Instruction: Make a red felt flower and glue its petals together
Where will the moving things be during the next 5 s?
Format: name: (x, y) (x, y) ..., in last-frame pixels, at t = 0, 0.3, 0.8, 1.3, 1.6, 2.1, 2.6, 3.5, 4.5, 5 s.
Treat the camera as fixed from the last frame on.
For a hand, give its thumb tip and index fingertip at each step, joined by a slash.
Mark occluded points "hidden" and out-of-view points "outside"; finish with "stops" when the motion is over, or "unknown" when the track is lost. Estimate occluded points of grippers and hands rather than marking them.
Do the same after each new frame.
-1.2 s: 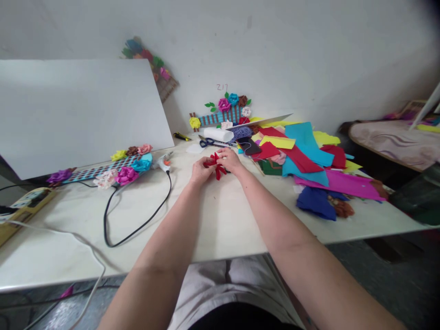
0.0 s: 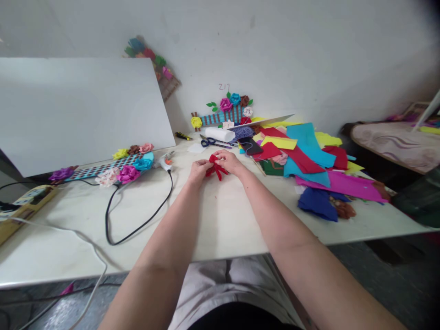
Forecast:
right hand: (216, 162)/(214, 163) (216, 162)/(214, 163) (218, 162)/(215, 162) (218, 163)/(214, 160) (217, 165)/(215, 163) (216, 165)/(217, 165) (215, 165)/(217, 166) (213, 162)/(212, 163) (218, 152)/(216, 153) (221, 154)/(220, 155)

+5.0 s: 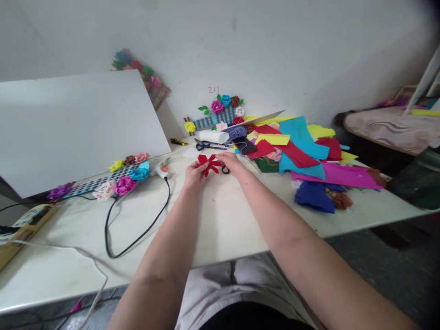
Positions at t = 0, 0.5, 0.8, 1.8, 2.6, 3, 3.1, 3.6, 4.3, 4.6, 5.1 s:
right hand: (216, 156)/(215, 158) (219, 160)/(214, 153) (219, 158)/(214, 151) (218, 156)/(215, 148) (216, 157)/(214, 160) stops

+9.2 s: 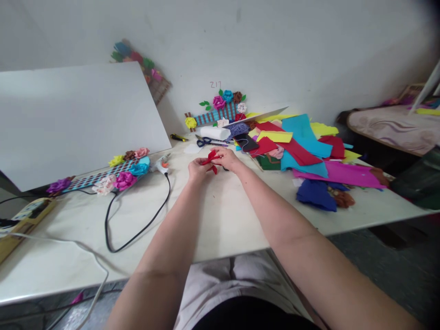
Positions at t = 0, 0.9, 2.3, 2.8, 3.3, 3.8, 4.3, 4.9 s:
left hand: (214, 164)/(209, 160) (216, 165)/(210, 161) (213, 164)/(210, 161) (215, 164)/(212, 160) (215, 164)/(209, 153) (213, 161)/(207, 152) (209, 160)/(209, 160) (209, 162)/(208, 165)
right hand: (212, 161)/(211, 161) (215, 159)/(213, 160) (215, 161)/(212, 160) (219, 156)/(217, 161) (215, 161)/(213, 161) (214, 158)/(212, 160) (213, 161)/(212, 162) (213, 162)/(213, 163)

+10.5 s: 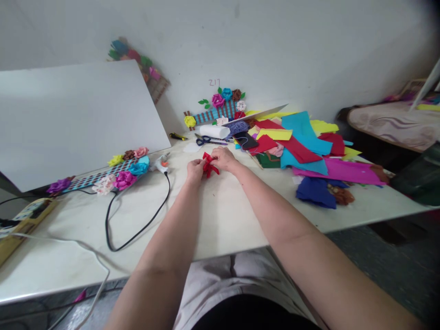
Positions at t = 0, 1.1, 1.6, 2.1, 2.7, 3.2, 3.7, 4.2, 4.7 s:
right hand: (209, 162)/(209, 163) (207, 160)/(207, 162) (204, 160)/(204, 162) (212, 147)/(212, 147) (211, 154)/(208, 148) (211, 154)/(208, 148) (212, 153)/(209, 146) (209, 153)/(210, 156) (211, 160)/(213, 160)

